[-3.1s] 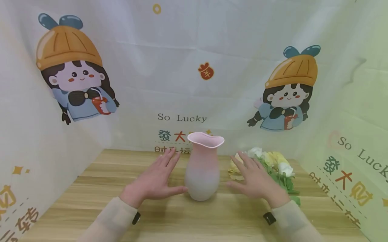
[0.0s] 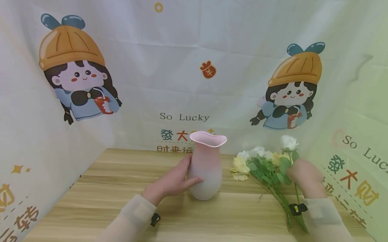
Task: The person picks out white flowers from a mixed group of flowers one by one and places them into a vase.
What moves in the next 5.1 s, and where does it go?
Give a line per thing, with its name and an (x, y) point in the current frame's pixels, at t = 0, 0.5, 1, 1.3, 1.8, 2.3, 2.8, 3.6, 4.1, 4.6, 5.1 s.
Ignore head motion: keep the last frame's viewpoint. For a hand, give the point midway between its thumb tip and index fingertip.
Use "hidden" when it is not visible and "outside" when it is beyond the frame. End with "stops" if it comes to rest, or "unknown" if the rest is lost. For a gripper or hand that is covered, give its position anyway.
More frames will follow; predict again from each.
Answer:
white rose with leafy stem: (289, 144) (282, 131) (278, 123) (276, 116) (269, 106) (259, 100) (244, 96) (296, 96) (305, 98) (262, 96) (237, 103)
right hand: (281, 170) (278, 160) (276, 150) (273, 144) (265, 135) (254, 130) (240, 128) (251, 117) (247, 120) (225, 126) (215, 133)

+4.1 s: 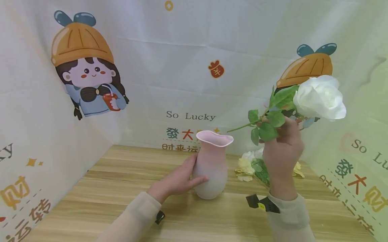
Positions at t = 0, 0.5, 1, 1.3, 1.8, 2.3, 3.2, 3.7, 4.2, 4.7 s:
white rose with leafy stem: (316, 99) (271, 97) (245, 103) (246, 106) (245, 113) (231, 113) (203, 127) (208, 129) stops
right hand: (256, 120) (233, 126) (222, 133) (221, 134) (218, 134) (213, 137) (211, 139) (214, 139) (216, 136) (227, 136)

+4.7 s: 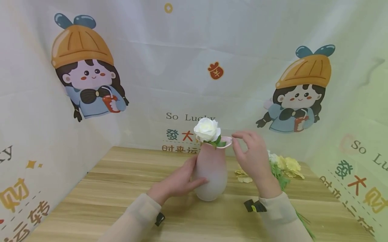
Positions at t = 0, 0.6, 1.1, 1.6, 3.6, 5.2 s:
right hand: (226, 137) (238, 143) (251, 149) (268, 168) unknown

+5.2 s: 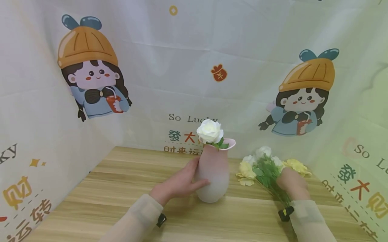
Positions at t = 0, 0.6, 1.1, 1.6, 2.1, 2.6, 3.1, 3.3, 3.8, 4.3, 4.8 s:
large white rose with leafy stem: hidden (260, 140) (254, 133) (252, 128) (255, 120) (260, 110) (266, 100) (269, 96) (273, 92) (270, 89) (298, 94)

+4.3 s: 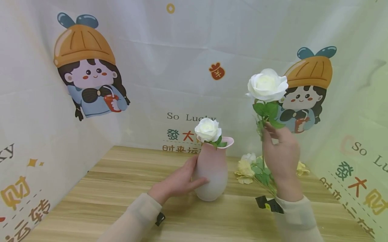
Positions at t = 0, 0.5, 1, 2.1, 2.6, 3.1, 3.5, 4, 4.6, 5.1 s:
large white rose with leafy stem: (267, 87) (295, 92) (351, 124) (296, 108) (267, 115) (255, 121) (248, 122) (245, 122) (235, 126) (235, 122)
right hand: (255, 125) (257, 122) (267, 122) (243, 130) (229, 136) (232, 134) (234, 133) (229, 134) (221, 135) (221, 139)

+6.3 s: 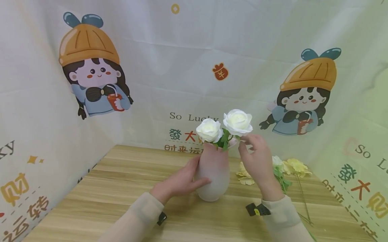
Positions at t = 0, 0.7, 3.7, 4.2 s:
right hand: (233, 140) (241, 145) unknown

